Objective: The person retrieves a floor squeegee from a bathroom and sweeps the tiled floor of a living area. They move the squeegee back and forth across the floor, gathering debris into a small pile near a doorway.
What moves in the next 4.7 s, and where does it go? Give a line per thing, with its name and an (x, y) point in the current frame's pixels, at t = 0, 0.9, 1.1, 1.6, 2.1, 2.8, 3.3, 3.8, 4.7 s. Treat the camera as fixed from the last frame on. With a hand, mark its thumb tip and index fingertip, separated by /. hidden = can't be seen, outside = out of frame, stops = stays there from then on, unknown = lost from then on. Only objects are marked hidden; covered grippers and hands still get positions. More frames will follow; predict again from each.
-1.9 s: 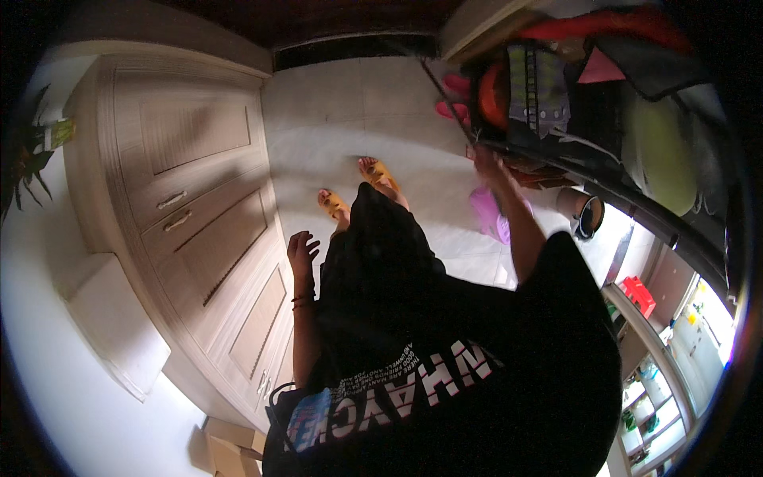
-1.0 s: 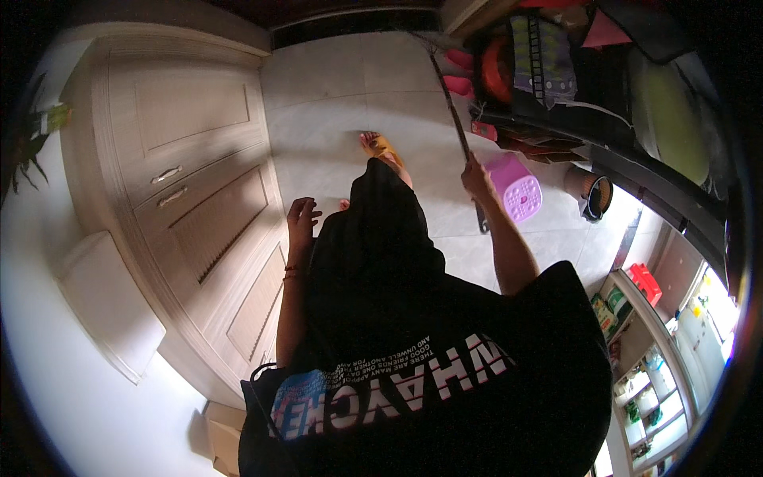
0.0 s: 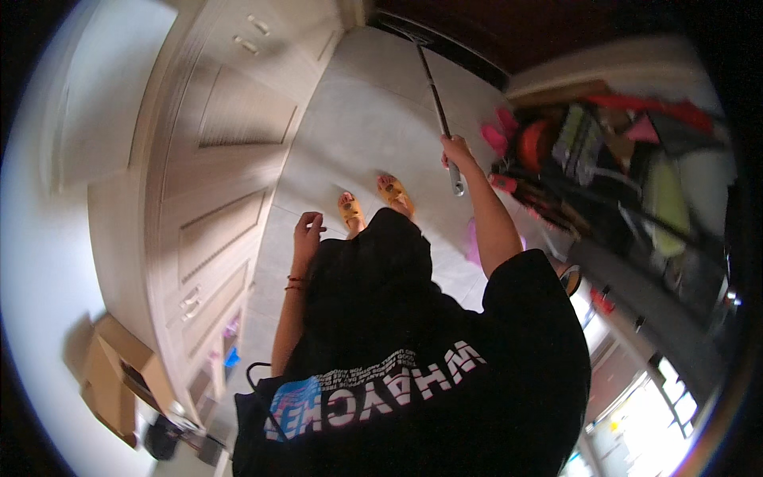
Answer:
long-handled floor squeegee: (436, 103) (426, 135) (418, 90) (432, 184) (405, 120) (435, 246) (470, 274) (438, 261) (345, 209)
left hand: (320, 216)/(321, 216) (340, 229)/(341, 229) (345, 244)/(344, 243) (341, 238)/(343, 236) (345, 253)/(347, 253) (321, 277)/(323, 275) (300, 304)/(302, 300) (298, 310)/(300, 307) (247, 300)/(250, 298)
right hand: (443, 138)/(444, 146) (455, 194)/(461, 192) (429, 117)/(435, 131) (487, 248)/(488, 246) (450, 153)/(460, 163) (463, 296)/(463, 308) (471, 288)/(466, 297) (422, 278)/(414, 281) (346, 234)/(344, 246)

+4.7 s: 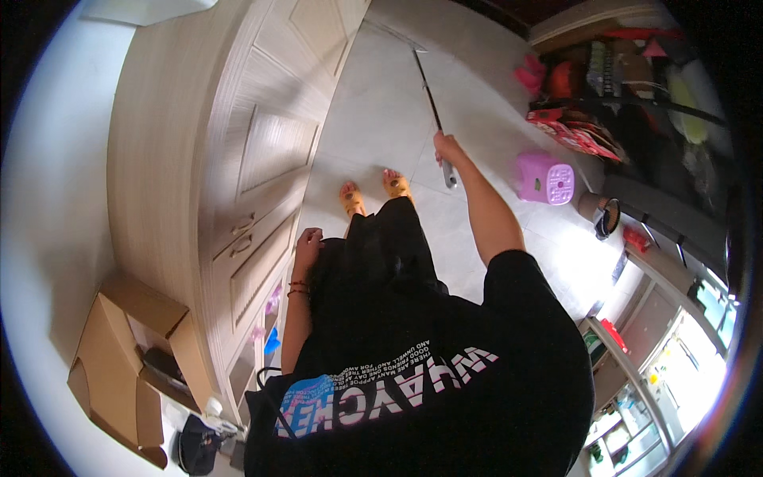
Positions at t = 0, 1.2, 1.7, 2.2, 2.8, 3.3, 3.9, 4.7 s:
long-handled floor squeegee: (433, 107) (423, 222) (418, 214) (423, 263) (419, 314) (399, 265) (428, 316) (513, 354)
left hand: (317, 232)/(318, 232) (344, 308)/(346, 304) (375, 343)/(376, 341) (365, 347)/(365, 342) (367, 361)/(368, 356) (392, 381)/(394, 379) (385, 376)/(384, 370) (417, 370)/(415, 366)
right hand: (435, 134)/(433, 149) (461, 256)/(469, 266) (441, 258)/(447, 263) (451, 292)/(459, 299) (455, 344)/(466, 341) (429, 292)/(434, 290) (462, 341)/(471, 339) (513, 381)/(508, 388)

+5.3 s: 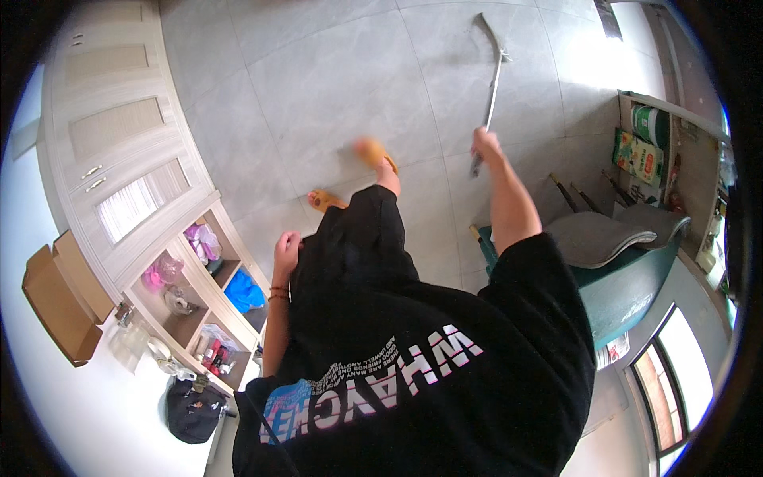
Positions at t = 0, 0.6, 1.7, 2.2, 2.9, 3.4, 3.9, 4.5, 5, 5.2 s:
long-handled floor squeegee: (492, 95) (432, 137) (331, 195) (303, 223) (266, 206) (320, 202) (226, 230) (260, 236) (245, 299) (254, 307)
left hand: (297, 235)/(299, 235) (297, 238)/(299, 238) (263, 281)/(264, 279) (261, 277)/(265, 276) (257, 282)/(261, 281) (267, 288)/(271, 286) (274, 294)/(278, 292) (288, 312)/(293, 308) (283, 334)/(287, 331) (288, 337)/(293, 333)
right hand: (478, 128)/(475, 141) (417, 178)/(413, 192) (353, 234)/(353, 246) (280, 235)/(276, 238) (302, 231)/(309, 246) (371, 264)/(374, 254) (271, 232)/(273, 220) (329, 238)/(331, 230) (279, 304)/(281, 292) (291, 315)/(297, 305)

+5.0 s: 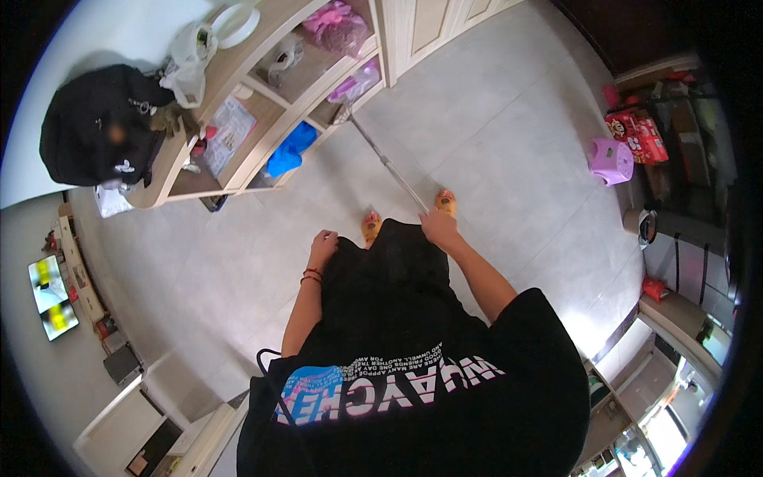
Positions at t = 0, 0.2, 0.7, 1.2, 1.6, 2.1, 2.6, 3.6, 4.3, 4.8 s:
long-handled floor squeegee: (387, 165) (385, 181) (386, 165) (494, 226) (526, 190) (511, 206) (417, 287) (421, 285) (326, 345) (287, 282)
left hand: (335, 233)/(336, 235) (336, 242)/(338, 244) (350, 260)/(351, 261) (378, 229)/(376, 232) (397, 230)/(395, 231) (381, 237)/(379, 240) (333, 258)/(332, 253) (295, 317)/(293, 314) (260, 322)/(262, 324) (242, 322)/(244, 321)
right hand: (421, 217)/(433, 213) (424, 239)/(433, 239) (401, 209)/(403, 210) (525, 283)/(531, 283) (546, 257)/(550, 267) (504, 244)/(497, 261) (399, 356)/(407, 347) (398, 323)/(400, 321) (313, 389)/(318, 392) (297, 323)/(303, 320)

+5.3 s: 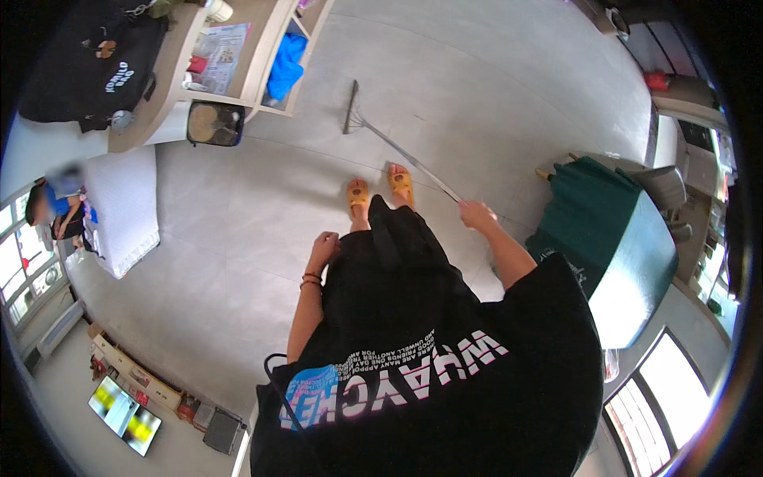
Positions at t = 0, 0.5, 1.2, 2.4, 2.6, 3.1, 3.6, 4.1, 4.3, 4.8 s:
long-handled floor squeegee: (412, 161) (379, 155) (439, 157) (433, 142) (384, 109) (424, 154) (415, 150) (431, 183) (445, 201) (451, 129)
left hand: (336, 235)/(338, 237) (337, 230)/(338, 232) (338, 220)/(339, 220) (347, 226)/(344, 228) (349, 232)/(347, 234) (339, 216)/(338, 218) (351, 193)/(348, 195) (354, 205)/(349, 205) (348, 202)/(344, 206) (364, 213)/(360, 214)
right hand: (466, 209)/(467, 206) (424, 208)/(423, 205) (490, 223)/(490, 213) (484, 202)/(491, 205) (426, 154)/(430, 155) (462, 219)/(463, 216) (447, 218)/(446, 225) (459, 239)/(461, 252) (470, 263)/(475, 270) (462, 187)/(466, 201)

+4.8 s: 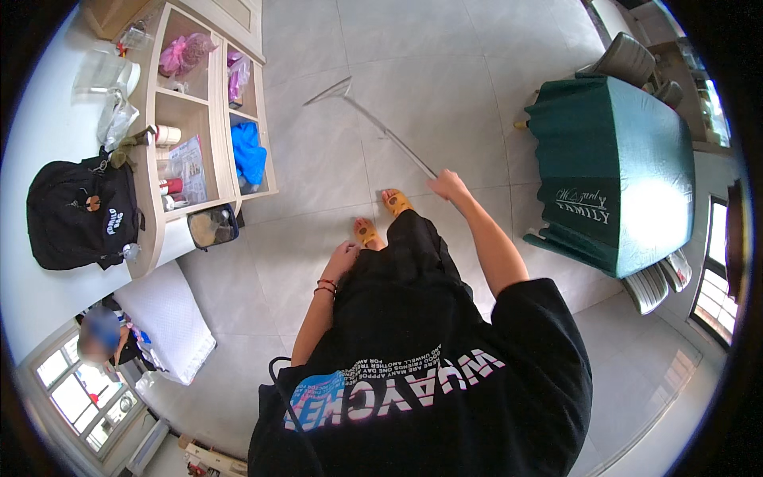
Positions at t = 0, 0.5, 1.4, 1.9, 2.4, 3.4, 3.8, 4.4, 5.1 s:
long-handled floor squeegee: (391, 136) (430, 193) (511, 242) (431, 207) (353, 215) (477, 374) (472, 359) (427, 269) (412, 277)
left hand: (356, 247)/(356, 249) (351, 243)/(349, 246) (350, 229)/(349, 232) (310, 224)/(310, 227) (301, 237)/(301, 239) (397, 301)/(392, 296) (402, 298)/(398, 296) (352, 236)/(349, 236) (362, 258)/(357, 256)
right hand: (429, 181)/(441, 191) (458, 239)/(462, 253) (495, 262)/(488, 266) (407, 217)/(402, 221) (352, 242)/(343, 254) (467, 375)/(463, 377) (458, 352)/(456, 349) (397, 272)/(388, 273) (389, 332)/(382, 336)

